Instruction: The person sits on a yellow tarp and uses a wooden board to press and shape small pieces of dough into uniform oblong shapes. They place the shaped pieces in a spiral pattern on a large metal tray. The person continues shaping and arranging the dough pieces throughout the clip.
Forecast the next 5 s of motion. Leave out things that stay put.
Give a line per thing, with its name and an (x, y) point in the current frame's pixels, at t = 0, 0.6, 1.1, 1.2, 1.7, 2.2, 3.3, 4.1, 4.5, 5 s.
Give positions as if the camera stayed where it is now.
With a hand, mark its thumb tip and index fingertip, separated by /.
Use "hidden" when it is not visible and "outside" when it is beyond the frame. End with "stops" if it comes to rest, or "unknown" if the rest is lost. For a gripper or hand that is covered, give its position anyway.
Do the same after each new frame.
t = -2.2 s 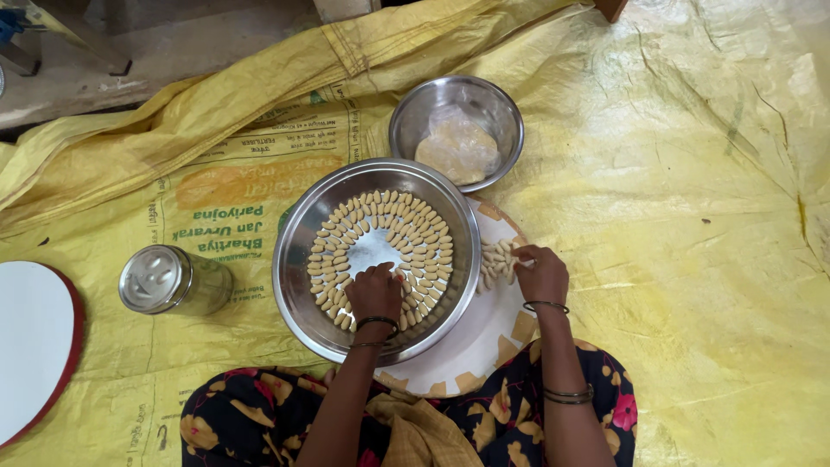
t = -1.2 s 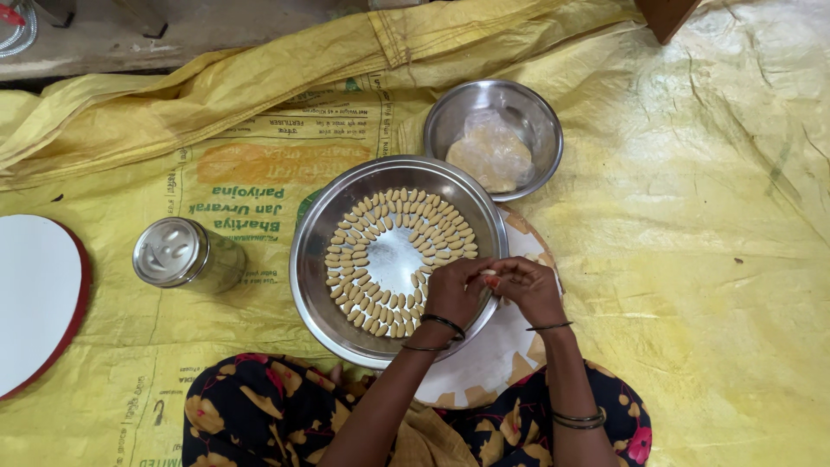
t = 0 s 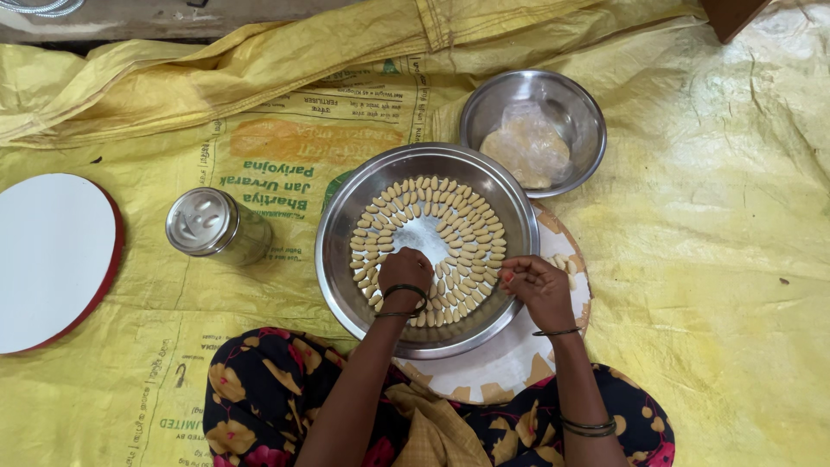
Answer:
oblong dough piece: hidden hidden hidden hidden hidden (511, 260) (499, 333) (485, 319) (437, 277) (423, 279)
left hand: (425, 266)/(426, 272) (428, 268)/(431, 266) (429, 274)/(438, 264) (430, 274)/(438, 263) (427, 269)/(433, 260) (485, 265)/(486, 251) (451, 263)/(428, 225) (312, 201)/(329, 215) (318, 200)/(329, 205) (333, 199)/(326, 208)
right hand: (509, 279)/(506, 264) (566, 263)/(564, 250) (564, 264)/(561, 254) (547, 263)/(550, 252) (548, 265)/(546, 257) (521, 271)/(520, 256) (498, 340)/(499, 320) (488, 321)/(489, 304) (439, 281)/(441, 271) (426, 282)/(428, 277)

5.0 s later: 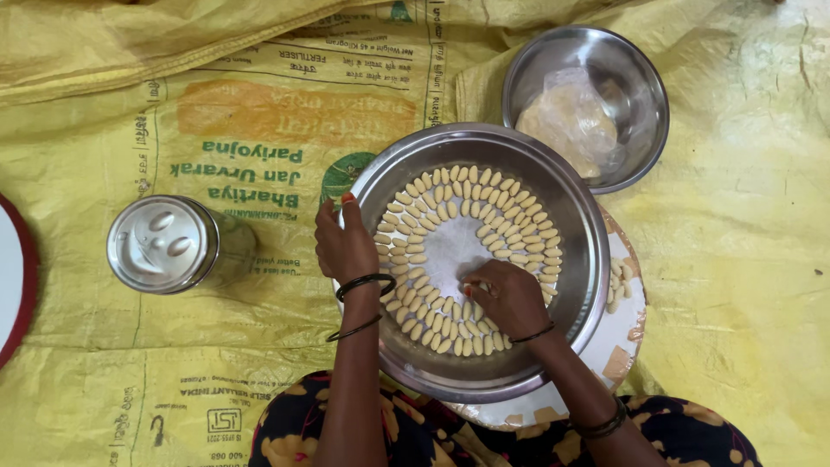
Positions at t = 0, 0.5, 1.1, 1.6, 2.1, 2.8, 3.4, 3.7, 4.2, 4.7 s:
few oblong dough pieces: hidden hidden hidden hidden (618, 269) (614, 278) (569, 281) (533, 275) (516, 278) (512, 278)
left hand: (347, 196)/(328, 202) (362, 204)/(328, 205) (368, 209)/(331, 209) (367, 211)/(327, 211) (493, 252)/(477, 222) (509, 269)/(513, 244) (545, 286)/(556, 265) (521, 279)/(522, 261) (453, 273)/(460, 272) (447, 279)/(450, 287)
right hand: (468, 291)/(468, 283) (469, 286)/(462, 277) (470, 284)/(467, 281) (520, 264)/(513, 250) (620, 272)/(622, 257) (602, 284)/(614, 273) (578, 295)/(578, 279) (534, 291)/(535, 274) (513, 287)/(509, 275) (507, 287)/(504, 277)

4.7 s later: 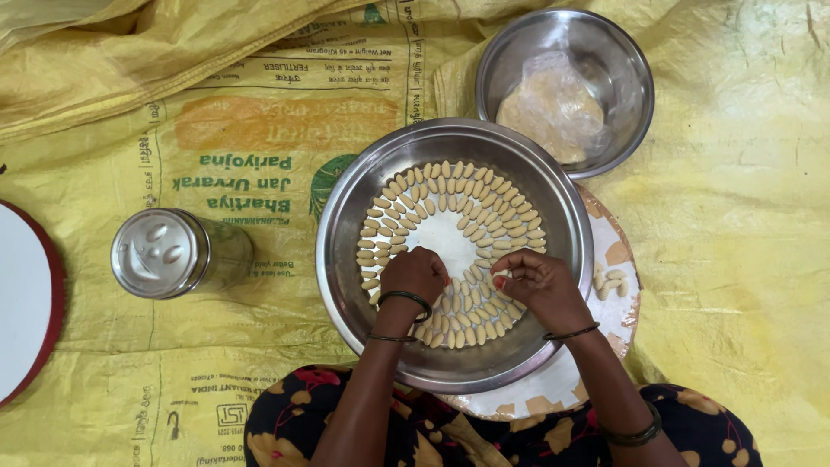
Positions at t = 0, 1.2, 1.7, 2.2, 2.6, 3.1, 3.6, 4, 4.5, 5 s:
few oblong dough pieces: (502, 274) (469, 274) (496, 277) (497, 270) (491, 267) (492, 271) (489, 274) stops
left hand: (440, 276)/(443, 284) (453, 281)/(457, 275) (459, 279)/(462, 275) (463, 269)/(462, 269) (481, 269)/(483, 253) (447, 272)/(453, 267) (427, 269)/(431, 275) (432, 272)/(431, 271) (430, 279)/(430, 277) (436, 270)/(437, 272)
right hand: (496, 283)/(493, 273) (467, 293)/(470, 287) (495, 280)/(492, 272) (497, 278)/(489, 267) (494, 278)/(489, 260) (496, 277)/(490, 264) (493, 281)/(484, 269) stops

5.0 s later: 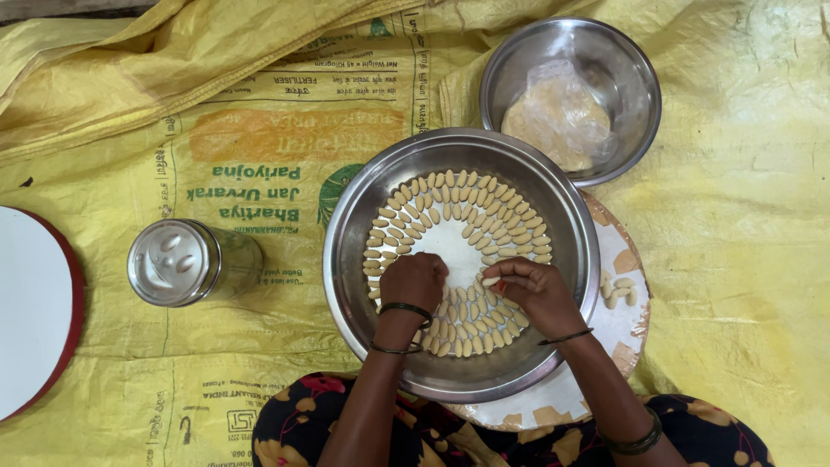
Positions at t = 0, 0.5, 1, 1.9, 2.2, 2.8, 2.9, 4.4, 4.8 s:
few oblong dough pieces: (490, 280) (483, 281) (438, 278) hidden hidden hidden hidden hidden hidden
handful of oblong dough pieces: hidden hidden hidden hidden hidden hidden hidden (546, 264) (524, 276)
left hand: (442, 276)/(443, 277) (481, 291)/(487, 271) (435, 281)/(441, 276) (436, 285)/(437, 281) (436, 280)/(438, 274) (517, 276)/(524, 261) (519, 274)/(525, 259) (514, 275)/(525, 250) (511, 283)/(512, 262)
right hand: (498, 288)/(488, 274) (491, 285)/(490, 278) (496, 284)/(489, 275) (498, 284)/(490, 273) (577, 272)/(569, 252) (599, 297)/(607, 263) (597, 292)/(604, 264) (557, 272)/(545, 246) (527, 269)/(517, 260)

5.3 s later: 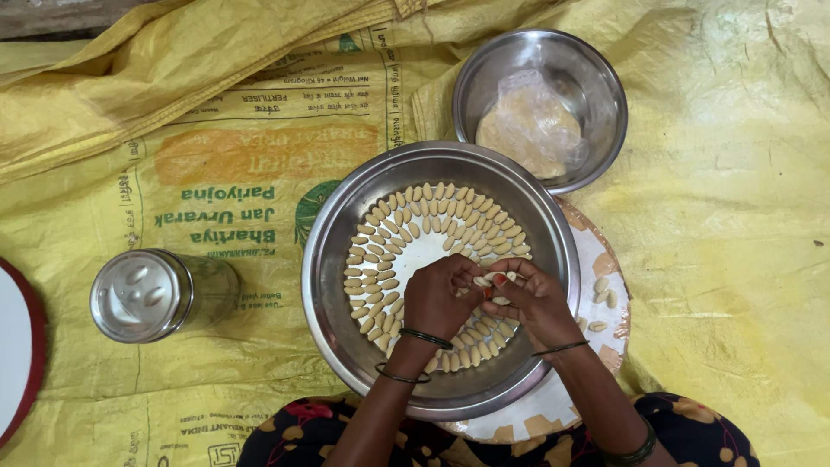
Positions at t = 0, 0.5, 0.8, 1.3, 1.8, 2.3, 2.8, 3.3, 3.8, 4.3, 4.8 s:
handful of oblong dough pieces: (495, 284) (494, 285) (495, 286) (493, 287) (489, 288) (500, 285) (500, 286) (500, 285) (501, 283) (493, 280) (478, 287)
left hand: (483, 291)/(476, 276) (430, 278)/(424, 268) (418, 290)/(420, 281) (409, 287)/(416, 286) (452, 277)/(453, 266) (456, 282)/(453, 269) (416, 279)/(412, 279) (411, 280)/(408, 278) (402, 281)/(407, 281) (407, 285)/(409, 282) (469, 295)/(477, 271)
right hand: (498, 279)/(491, 273) (498, 278)/(493, 274) (497, 280)/(489, 275) (494, 282)/(487, 277) (490, 285)/(479, 276) (489, 284)/(482, 282) (488, 287)/(480, 286) (487, 287)/(480, 285) (489, 288)/(480, 277) (488, 286)/(479, 273) (484, 299)/(482, 284)

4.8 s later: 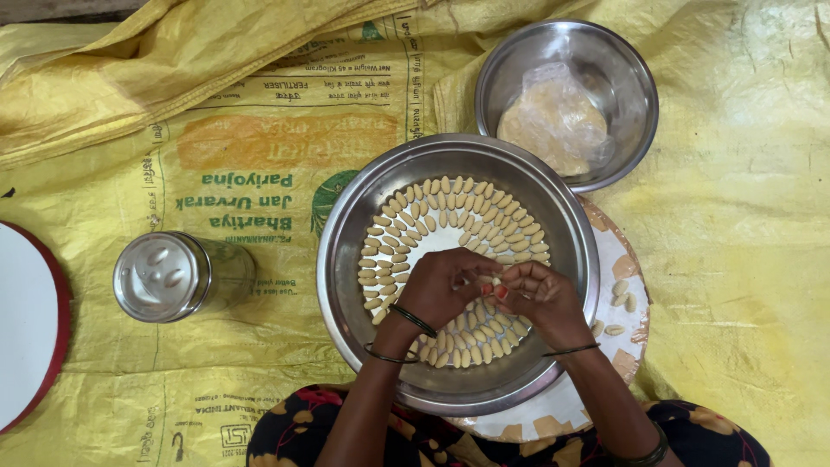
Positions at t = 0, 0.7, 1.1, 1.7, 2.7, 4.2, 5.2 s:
left hand: (486, 290)/(496, 266) (448, 261)/(447, 253) (427, 267)/(426, 264) (414, 265)/(422, 264) (503, 293)/(502, 275) (426, 256)/(425, 257) (481, 265)/(489, 256)
right hand: (501, 295)/(500, 279) (506, 285)/(500, 278) (504, 286)/(498, 280) (505, 291)/(496, 276) (511, 292)/(504, 256) (509, 287)/(495, 276) (623, 310)/(645, 277)

